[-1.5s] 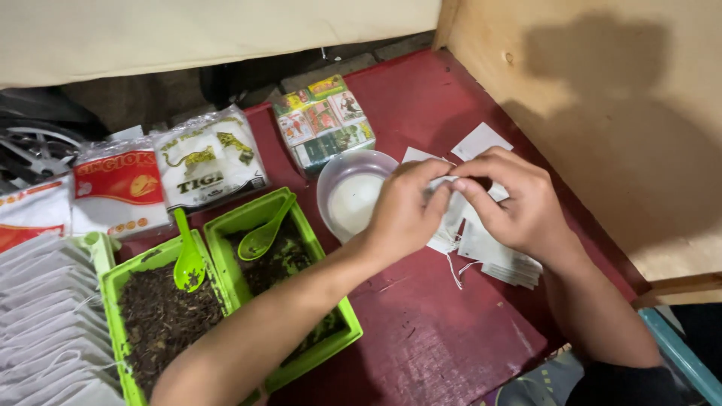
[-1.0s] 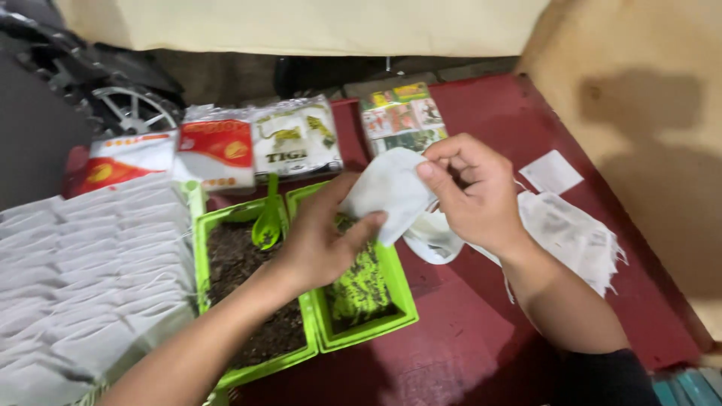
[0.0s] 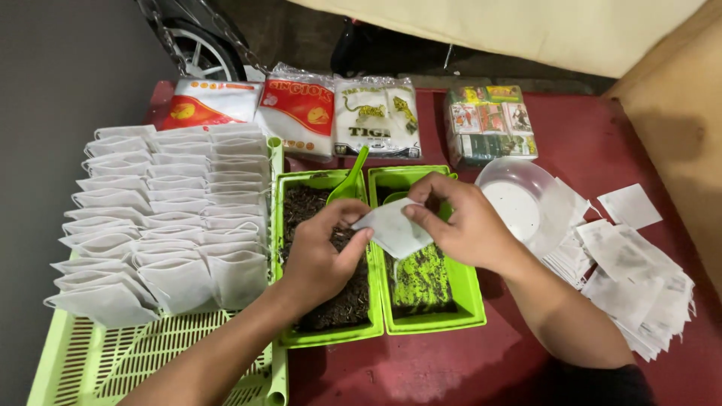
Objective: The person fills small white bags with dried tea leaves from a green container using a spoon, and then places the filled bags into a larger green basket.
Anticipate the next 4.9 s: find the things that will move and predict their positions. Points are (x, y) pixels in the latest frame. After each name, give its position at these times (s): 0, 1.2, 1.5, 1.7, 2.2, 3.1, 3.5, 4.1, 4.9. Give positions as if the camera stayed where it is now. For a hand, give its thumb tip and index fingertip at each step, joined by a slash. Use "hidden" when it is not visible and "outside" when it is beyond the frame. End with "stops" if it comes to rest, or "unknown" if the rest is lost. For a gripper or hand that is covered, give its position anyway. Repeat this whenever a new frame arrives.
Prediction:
small white drawstring tea bag: (395, 229) (341, 243) (341, 245) (343, 245) (338, 251) (340, 252) (342, 257) (341, 259) (337, 260)
left hand: (368, 231)/(368, 208) (325, 232)/(326, 197) (315, 245)/(331, 223) (315, 234)/(324, 230) (326, 238)/(322, 239) (361, 262)/(322, 203) (357, 263)/(341, 233) (353, 262)/(342, 221) (347, 269)/(344, 239)
right hand: (411, 210)/(411, 204) (365, 253)/(356, 245) (366, 228)/(348, 219) (365, 235)/(348, 216) (348, 245)/(339, 240) (353, 278)/(342, 263) (344, 281)/(331, 258) (353, 276)/(353, 277) (364, 285)/(339, 273)

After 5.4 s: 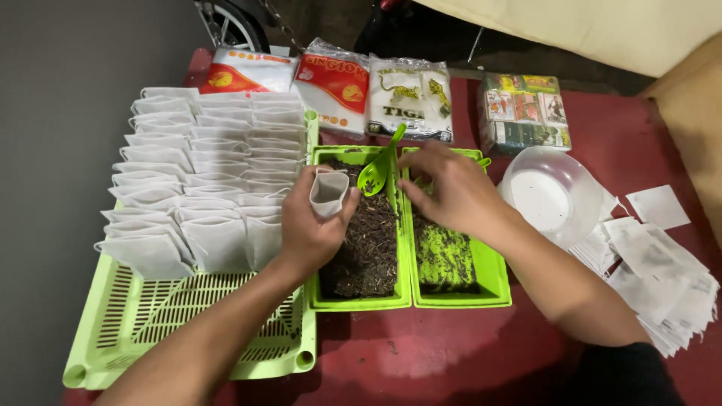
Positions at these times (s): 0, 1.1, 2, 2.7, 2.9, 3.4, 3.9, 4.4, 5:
small white drawstring tea bag: (328, 195) (325, 194) (313, 187) (335, 197) (334, 196) (339, 201) (334, 200) (346, 205) (335, 199)
green plastic spoon: (379, 166) (381, 189) (353, 163) (371, 168) (376, 167) (376, 171) (386, 165) (387, 166) (387, 174)
left hand: (357, 196)/(343, 183) (345, 190)/(334, 174) (333, 180)/(319, 167) (349, 201)/(343, 178) (351, 198)/(335, 169) (355, 203)/(344, 178) (353, 203)/(338, 189) (363, 206)/(353, 194) (354, 200)/(338, 183)
right hand: (401, 183)/(396, 166) (390, 172)/(381, 171) (362, 181)/(350, 169) (384, 168)/(374, 160) (386, 154)/(377, 156) (387, 152)/(382, 169) (402, 136)/(394, 150) stops

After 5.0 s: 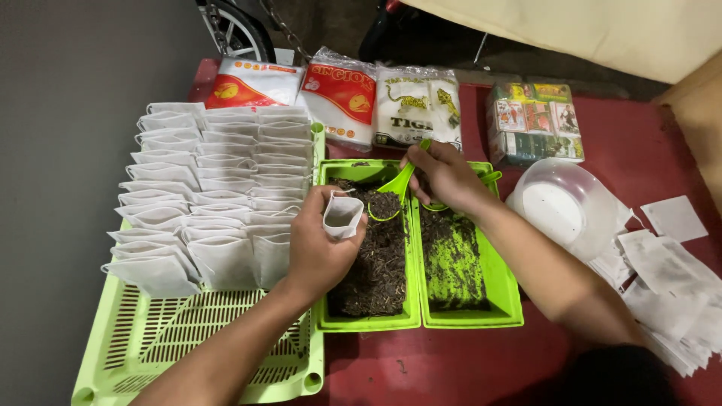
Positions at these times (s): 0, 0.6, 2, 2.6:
small white drawstring tea bag: (342, 217) (346, 215) (354, 219) (356, 220)
left hand: (362, 217)/(345, 199) (364, 222)/(349, 196) (371, 223)/(353, 195) (374, 225)/(356, 194)
right hand: (414, 147)/(405, 164) (425, 139)/(412, 156) (402, 153)/(391, 166) (409, 150)/(395, 165)

